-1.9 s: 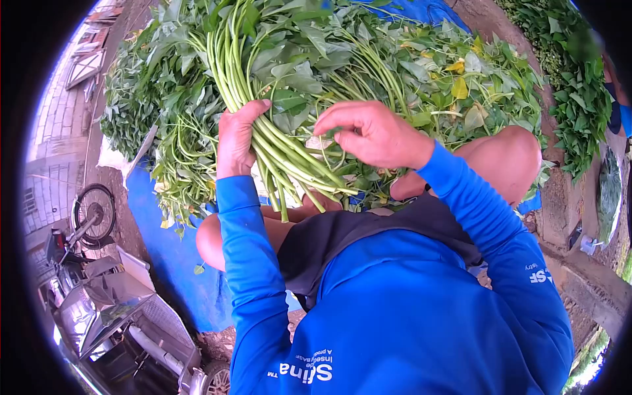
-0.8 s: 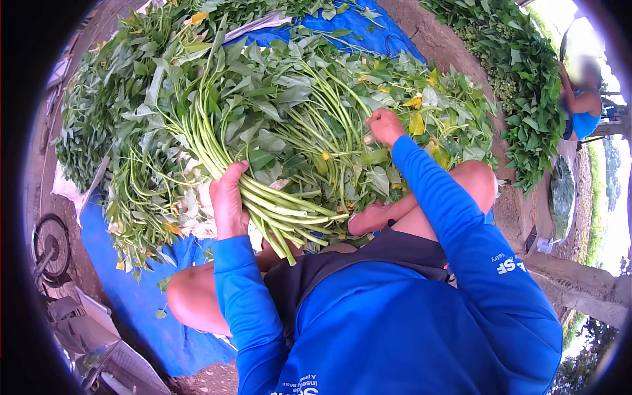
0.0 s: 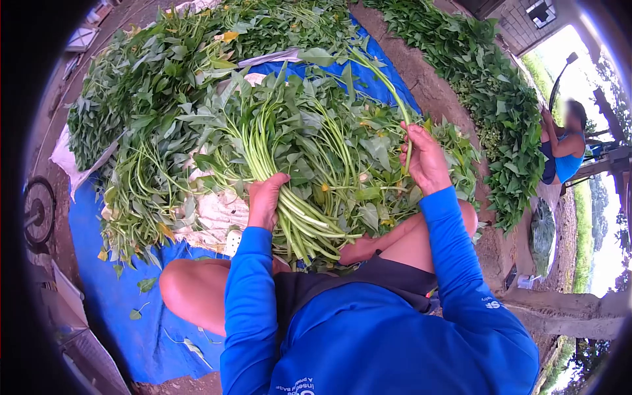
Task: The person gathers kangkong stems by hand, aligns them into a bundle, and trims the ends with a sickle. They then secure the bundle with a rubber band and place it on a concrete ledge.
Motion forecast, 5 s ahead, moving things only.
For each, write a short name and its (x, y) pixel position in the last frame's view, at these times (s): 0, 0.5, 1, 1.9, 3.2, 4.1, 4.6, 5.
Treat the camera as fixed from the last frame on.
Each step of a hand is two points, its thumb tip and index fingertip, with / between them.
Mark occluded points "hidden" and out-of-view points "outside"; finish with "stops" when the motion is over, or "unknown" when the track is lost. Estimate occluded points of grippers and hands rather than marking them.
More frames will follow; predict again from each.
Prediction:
bundle of kangkong stems: (262, 163) (281, 184) (284, 188) (260, 173) (285, 189) (279, 188) (215, 171) (234, 174)
leafy kangkong stem: (387, 84) (299, 177) hidden hidden hidden hidden hidden hidden
leafy kangkong stem: hidden hidden hidden (330, 120) (300, 181) hidden hidden hidden
leafy kangkong stem: hidden hidden hidden hidden hidden hidden (316, 154) (315, 139)
left hand: (286, 176)/(285, 177) (302, 187)/(303, 188) (306, 206)/(299, 202) (284, 194)/(264, 188) (302, 199)/(298, 196) (298, 203)/(297, 204) (248, 185)/(243, 182) (264, 184)/(263, 182)
right hand: (411, 128)/(404, 124) (325, 207)/(324, 209) (308, 214)/(311, 218) (340, 146)/(344, 144) (311, 215)/(309, 218) (299, 225)/(299, 225) (331, 173)/(330, 168) (335, 157)/(335, 156)

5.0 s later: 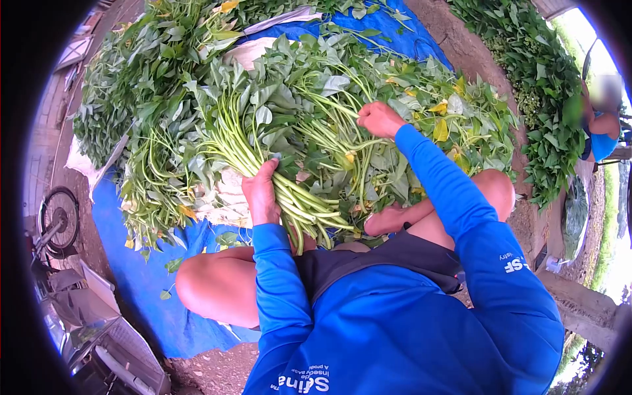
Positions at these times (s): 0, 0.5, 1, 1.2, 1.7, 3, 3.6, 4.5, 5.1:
bundle of kangkong stems: (242, 153) (244, 150) (261, 144) (262, 145) (290, 156) (250, 138) (258, 145) (268, 141) (240, 146)
leafy kangkong stem: (334, 102) (384, 62) (395, 17) outside (309, 147) hidden hidden hidden hidden
kangkong leaf with thin stalk: hidden hidden hidden hidden hidden hidden hidden (313, 185) (389, 243)
left hand: (276, 160)/(275, 157) (278, 158)/(278, 155) (294, 159)/(293, 156) (297, 157)/(297, 155) (315, 164)/(318, 161) (258, 157)/(270, 143) (245, 155)/(263, 146) (278, 160)/(292, 149) (260, 152)/(262, 148)
right hand: (358, 121)/(358, 120) (428, 83)/(423, 92) (438, 60)/(430, 64) (415, 28)/(410, 29) (340, 178)/(338, 180) (346, 169)/(339, 166) (349, 154)/(341, 149) (326, 182)/(328, 177) (382, 228)/(380, 226)

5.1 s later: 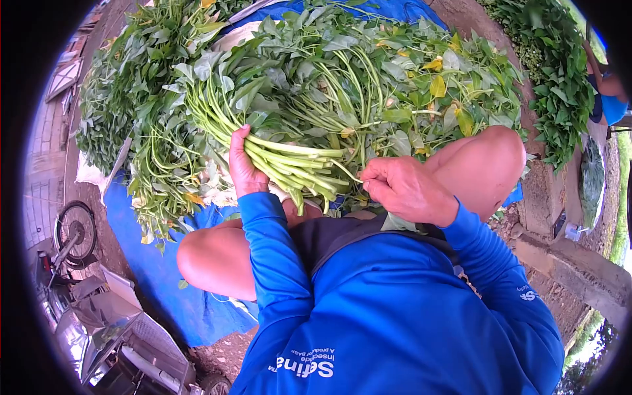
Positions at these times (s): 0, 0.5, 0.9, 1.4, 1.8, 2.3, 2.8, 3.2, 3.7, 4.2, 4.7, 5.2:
bundle of kangkong stems: (225, 123) (216, 127) (227, 116) (257, 111) (251, 112) (215, 122) (247, 111) (244, 102) (262, 107) (292, 122) (297, 129) (276, 109)
kangkong leaf with thin stalk: (380, 202) (483, 134) (506, 108) hidden hidden hidden hidden hidden hidden hidden hidden hidden
leafy kangkong stem: hidden hidden hidden hidden hidden hidden (364, 64) outside outside (304, 114) hidden hidden
left hand: (245, 126)/(248, 123) (235, 128)/(239, 128) (247, 123)/(251, 122) (253, 123)/(271, 117) (263, 122)/(275, 114) (241, 124)/(243, 123) (275, 129)/(271, 123) (275, 123)/(269, 117) (293, 123)/(285, 115) (314, 132)/(318, 128) (321, 138)/(317, 139) (294, 129)/(296, 119)
right hand: (370, 186)/(369, 184) (456, 106)/(442, 107) (491, 77)/(484, 76) (334, 127)/(328, 124) (327, 167)/(315, 162) (445, 85)/(446, 77) (368, 83)/(370, 81) (385, 24)/(387, 19) (369, 9)/outside (323, 136)/(323, 128) (322, 156)/(325, 152) (293, 42)/(291, 52)

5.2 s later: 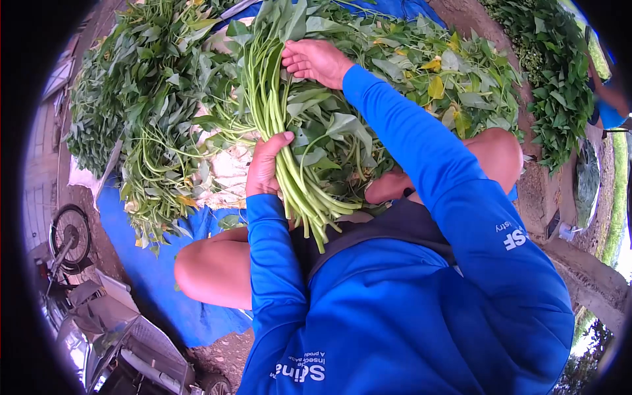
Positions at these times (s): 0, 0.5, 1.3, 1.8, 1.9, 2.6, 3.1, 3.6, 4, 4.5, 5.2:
bundle of kangkong stems: (271, 114) (253, 109) (235, 105) (241, 114) (244, 113) (274, 127) (280, 132) (239, 126) (253, 116) (253, 116) (264, 113)
leafy kangkong stem: hidden hidden (347, 69) (346, 29) (354, 9) (287, 112) hidden hidden hidden hidden hidden
leafy kangkong stem: hidden hidden hidden hidden hidden hidden hidden (366, 102) (375, 52) (350, 19) (315, 45)
left hand: (290, 135)/(292, 124) (267, 130)/(274, 120) (263, 117)/(267, 116) (270, 123)/(270, 121) (274, 123)/(275, 121) (301, 133)/(300, 128) (309, 145)/(304, 140) (269, 137)/(263, 132) (282, 131)/(272, 124) (287, 132)/(275, 127) (297, 127)/(278, 125)
right hand: (288, 42)/(286, 52) (304, 174)/(286, 160) (366, 102)/(370, 100) (366, 45)/(367, 45) (377, 26)/(377, 27) (318, 144)/(321, 140) (314, 156)/(316, 157) (358, 123)/(367, 123) (373, 66)/(379, 62) (373, 57)/(375, 44) (332, 80)/(336, 68)

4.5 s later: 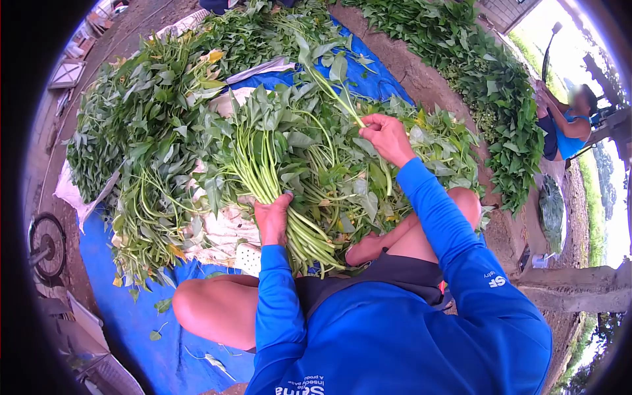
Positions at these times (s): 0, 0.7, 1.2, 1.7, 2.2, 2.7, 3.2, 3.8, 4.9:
bundle of kangkong stems: (261, 178) (270, 177) (278, 174) (282, 124) (371, 143) (232, 66) (306, 13) (307, 34) (202, 132)
leafy kangkong stem: (346, 106) (320, 125) (294, 162) hidden hidden hidden hidden hidden hidden
left hand: (289, 195)/(277, 190) (298, 191)/(280, 189) (312, 194)/(293, 185) (233, 144)/(245, 115) (283, 146)/(344, 80) (159, 113)/(178, 78) (273, 71)/(269, 53) (300, 76)/(293, 66) (221, 143)/(218, 145)
right hand: (361, 137)/(362, 126) (330, 154)/(333, 145) (302, 189)/(300, 189) (372, 159)/(367, 148) (387, 105)/(388, 75) (429, 119)/(430, 105) (271, 193)/(263, 163) (331, 163)/(327, 148) (363, 171)/(360, 169)

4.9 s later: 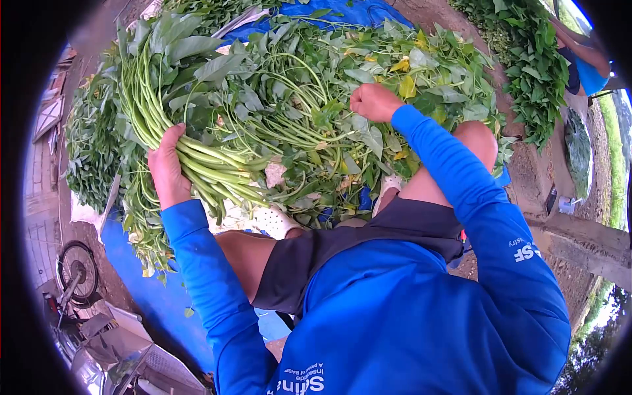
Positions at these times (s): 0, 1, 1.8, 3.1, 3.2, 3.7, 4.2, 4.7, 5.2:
bundle of kangkong stems: (156, 118) (122, 163) (166, 142) (257, 131) (252, 134) (240, 134) (208, 47) (297, 24) (404, 160)
leafy kangkong stem: hidden (247, 147) outside (306, 152) (307, 158) hidden hidden hidden hidden
left hand: (177, 122)/(178, 123) (141, 160)/(141, 161) (191, 146)/(192, 144) (282, 137)/(270, 135) (278, 136)/(266, 134) (266, 137)/(251, 132) (193, 115)/(172, 84) (236, 43)/(250, 11) (328, 173)/(345, 148)
right hand: (354, 106)/(352, 103) (264, 165)/(267, 157) outside/(344, 3) (333, 162)/(335, 163) (331, 163)/(333, 165) (338, 182)/(342, 179) (459, 103)/(462, 100) (452, 128)/(445, 115) (368, 159)/(359, 141)

